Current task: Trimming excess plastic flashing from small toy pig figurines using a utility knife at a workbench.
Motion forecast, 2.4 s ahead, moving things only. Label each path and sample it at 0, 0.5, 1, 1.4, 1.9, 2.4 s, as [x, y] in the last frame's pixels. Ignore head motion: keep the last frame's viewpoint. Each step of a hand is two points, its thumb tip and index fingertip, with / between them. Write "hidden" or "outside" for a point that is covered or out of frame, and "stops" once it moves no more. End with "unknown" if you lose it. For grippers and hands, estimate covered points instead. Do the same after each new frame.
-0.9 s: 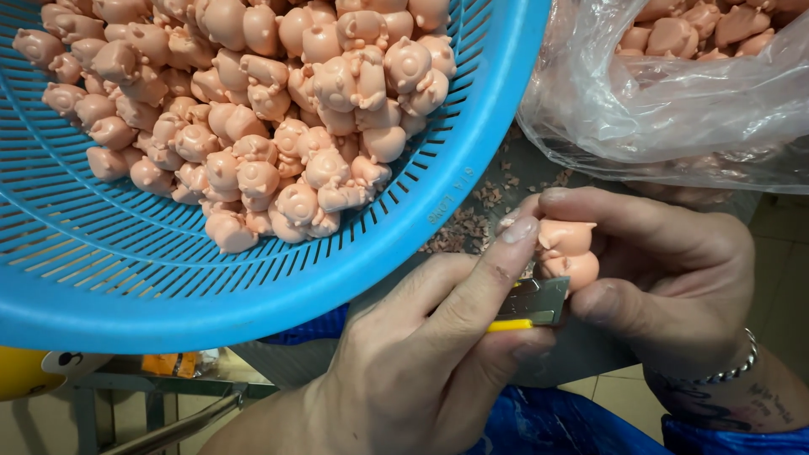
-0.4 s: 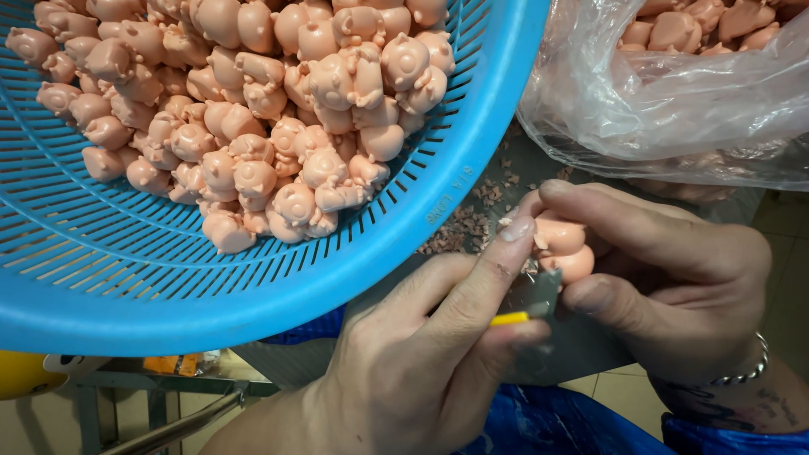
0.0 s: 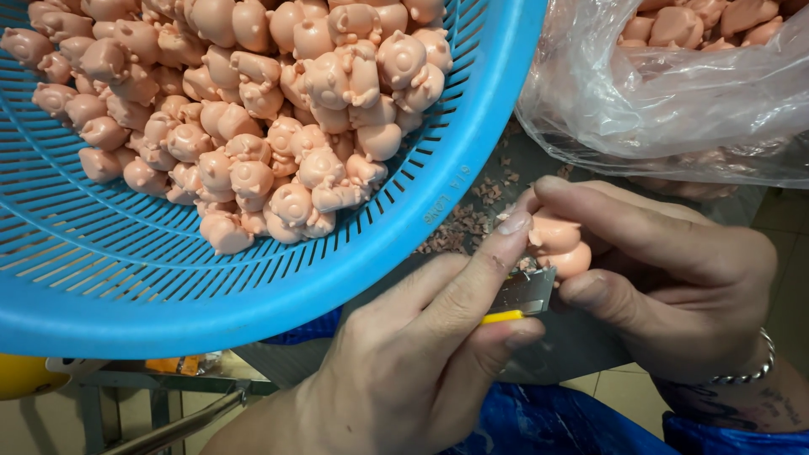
yellow utility knife: [511, 300] [509, 302] [497, 304] [483, 315] [452, 403] [478, 333]
pink toy pig figurine: [559, 245] [556, 261] [545, 250] [617, 171] hidden hidden
left hand: [529, 329]/[527, 230] [522, 335]/[523, 246] [519, 338]/[509, 232] [510, 351]/[501, 255] outside/[523, 360] [484, 373]/[519, 315]
right hand: [563, 294]/[558, 197] [557, 305]/[548, 221] [557, 297]/[534, 204] [601, 241]/[582, 136] [484, 216]/[502, 171] [513, 203]/[502, 170]

